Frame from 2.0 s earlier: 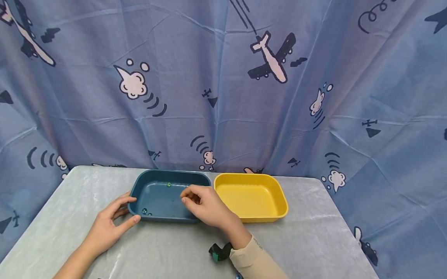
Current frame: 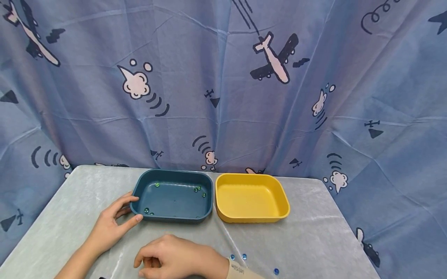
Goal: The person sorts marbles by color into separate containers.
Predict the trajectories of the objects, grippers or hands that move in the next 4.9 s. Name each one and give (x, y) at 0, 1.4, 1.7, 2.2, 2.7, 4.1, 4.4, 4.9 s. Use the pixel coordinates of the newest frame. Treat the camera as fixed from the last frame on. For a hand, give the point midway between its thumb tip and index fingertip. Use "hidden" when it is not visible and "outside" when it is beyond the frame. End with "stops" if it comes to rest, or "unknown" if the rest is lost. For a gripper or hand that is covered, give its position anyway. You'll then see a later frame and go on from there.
green glass marble: hidden hidden hidden hidden (143, 274) (177, 213) (180, 209) (181, 207)
right hand: (147, 269) outside outside outside (150, 276) (180, 216) (184, 212) (185, 210)

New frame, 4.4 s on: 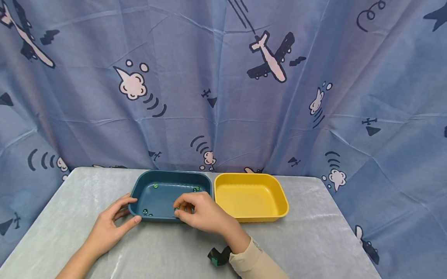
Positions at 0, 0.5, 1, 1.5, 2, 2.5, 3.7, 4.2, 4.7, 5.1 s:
green glass marble: (175, 209) (177, 208) (177, 207) (201, 215) stops
left hand: (147, 207) (147, 207) (147, 207) (147, 207) (147, 207) (145, 204) (235, 241) (229, 244) (226, 249) (224, 248)
right hand: (182, 212) (184, 211) (184, 210) (185, 209) (191, 203) (240, 195) (281, 198) stops

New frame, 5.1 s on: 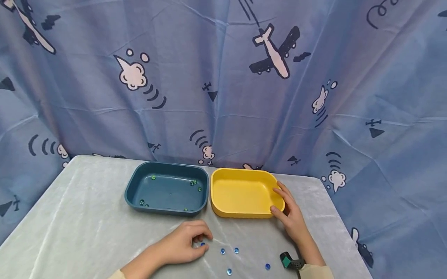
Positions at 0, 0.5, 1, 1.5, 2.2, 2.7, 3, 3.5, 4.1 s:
blue glass marble: (203, 244) (203, 244) (205, 246) (205, 246) (209, 245) (219, 239) (229, 227) (231, 208) (231, 207)
left hand: (219, 243) (215, 248) (216, 247) (216, 248) (219, 246) (227, 240) (236, 228) (237, 209) (236, 207)

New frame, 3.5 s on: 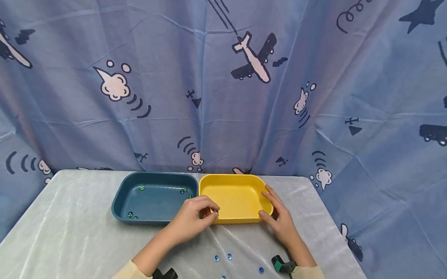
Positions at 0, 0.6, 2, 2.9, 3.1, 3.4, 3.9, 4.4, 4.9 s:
blue glass marble: (217, 212) (216, 210) (217, 210) (224, 213) (225, 213) (229, 215) stops
left hand: (226, 213) (226, 211) (225, 210) (231, 227) (233, 237) (235, 254) (233, 257) (230, 260) (229, 260)

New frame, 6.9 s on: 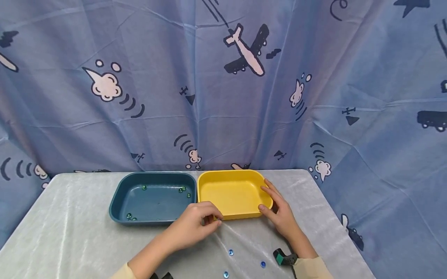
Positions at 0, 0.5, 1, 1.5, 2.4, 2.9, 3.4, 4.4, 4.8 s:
blue glass marble: (220, 220) (221, 205) (222, 203) (243, 181) stops
left hand: (230, 222) (230, 207) (230, 207) (229, 207) (239, 222) (249, 241) (247, 248) (240, 254) (240, 255)

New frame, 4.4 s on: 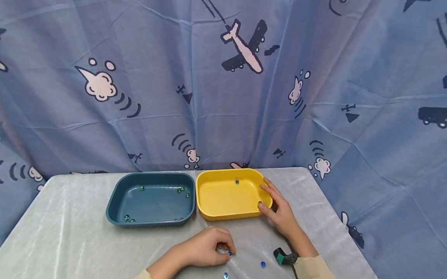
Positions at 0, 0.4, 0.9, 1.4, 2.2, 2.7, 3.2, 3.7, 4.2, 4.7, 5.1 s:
blue glass marble: (230, 253) (230, 252) (232, 252) (234, 244) (221, 206) (218, 201) (214, 213) hidden hidden hidden hidden
left hand: (239, 255) (240, 255) (242, 254) (243, 245) (230, 208) (227, 203) (227, 203) (229, 205) (237, 213) (244, 235) (239, 247)

